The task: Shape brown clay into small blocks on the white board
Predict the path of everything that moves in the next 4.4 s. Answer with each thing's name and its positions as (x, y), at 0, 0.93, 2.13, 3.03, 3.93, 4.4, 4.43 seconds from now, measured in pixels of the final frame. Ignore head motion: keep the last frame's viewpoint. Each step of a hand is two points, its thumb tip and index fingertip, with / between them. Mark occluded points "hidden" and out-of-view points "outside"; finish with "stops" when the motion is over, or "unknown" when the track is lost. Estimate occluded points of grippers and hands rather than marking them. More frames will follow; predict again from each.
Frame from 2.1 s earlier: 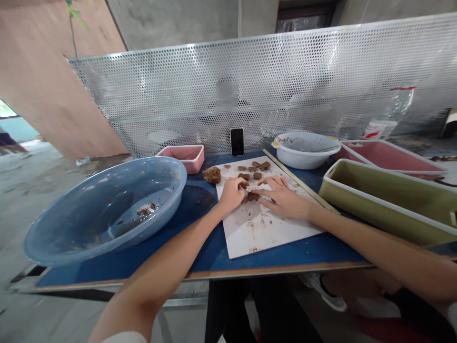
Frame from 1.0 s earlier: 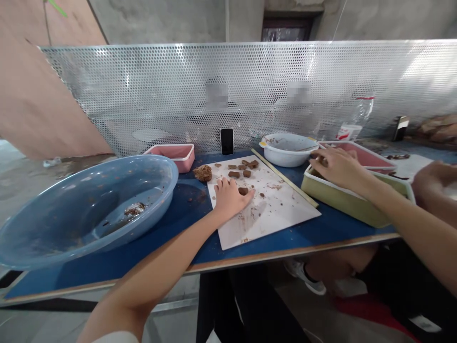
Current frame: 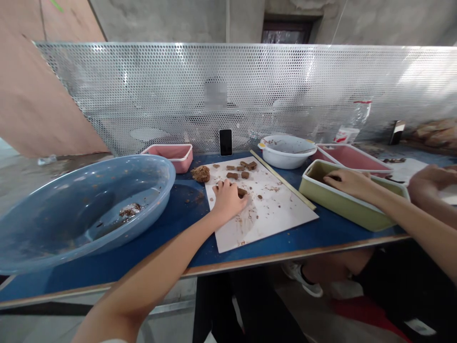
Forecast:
small grey metal scraper blade: hidden (238, 191) (234, 189) (238, 204) stops
left hand: (247, 196)/(239, 197) (242, 196)/(244, 190) (229, 187)/(238, 184) (230, 198)/(234, 199) (231, 201)/(237, 202) stops

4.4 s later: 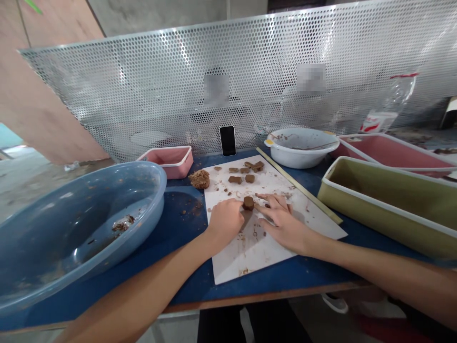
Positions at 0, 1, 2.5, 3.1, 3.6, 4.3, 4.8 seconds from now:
small grey metal scraper blade: (245, 217) (244, 216) (245, 216) (242, 213) (238, 201) stops
left hand: (234, 213)/(242, 213) (233, 212)/(239, 212) (235, 211)/(242, 210) (232, 210)/(239, 209) (228, 197)/(238, 185) (257, 214)/(249, 182) (256, 212)/(249, 183)
right hand: (260, 217)/(248, 207) (259, 214)/(250, 207) (259, 211)/(252, 204) (257, 208)/(249, 197) (248, 211)/(246, 196) (256, 184)/(248, 190) (255, 184)/(251, 192)

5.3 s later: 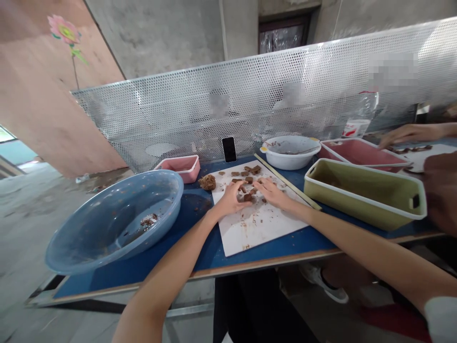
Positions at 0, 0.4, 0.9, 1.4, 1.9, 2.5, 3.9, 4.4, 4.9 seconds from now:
left hand: (253, 204)/(248, 183) (253, 204)/(248, 182) (254, 205)/(248, 182) (254, 205)/(248, 182) (246, 192)/(243, 179) (238, 184)/(239, 180) (236, 188)/(240, 182) stops
right hand: (253, 182)/(252, 193) (252, 183)/(250, 193) (251, 186)/(249, 194) (251, 186)/(248, 192) (255, 183)/(251, 191) (256, 197)/(249, 198) (258, 197)/(249, 195) (256, 197)/(251, 197) (254, 202)/(246, 197)

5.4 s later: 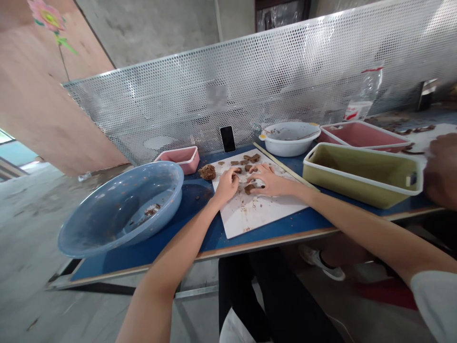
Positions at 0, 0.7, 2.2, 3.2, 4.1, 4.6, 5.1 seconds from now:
left hand: (237, 176)/(241, 171) (237, 177)/(241, 171) (239, 176)/(242, 172) (240, 176)/(242, 172) (240, 177)/(243, 173) (251, 184)/(250, 177) (251, 187)/(250, 178)
right hand: (249, 192)/(248, 186) (249, 193)/(249, 189) (250, 192)/(251, 189) (252, 191)/(252, 187) (279, 161)/(276, 159) unknown

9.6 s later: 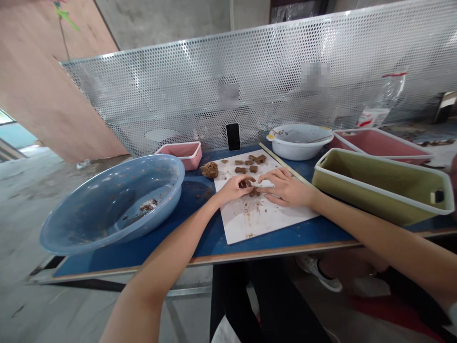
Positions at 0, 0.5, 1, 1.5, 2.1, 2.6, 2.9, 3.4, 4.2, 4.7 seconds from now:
left hand: (256, 189)/(255, 183) (250, 186)/(254, 183) (243, 183)/(251, 179) (242, 182)/(249, 179) (242, 183)/(249, 180) (242, 184)/(250, 181) (242, 186)/(252, 183) (245, 187)/(254, 185) (257, 201)/(258, 181) (258, 200)/(259, 179)
right hand: (266, 196)/(254, 191) (266, 195)/(255, 191) (265, 197)/(255, 192) (261, 198)/(250, 190) (258, 199)/(246, 193) (263, 191)/(261, 190) (264, 192)/(264, 194) (263, 193)/(261, 194) (264, 186)/(257, 192) (265, 184)/(254, 185)

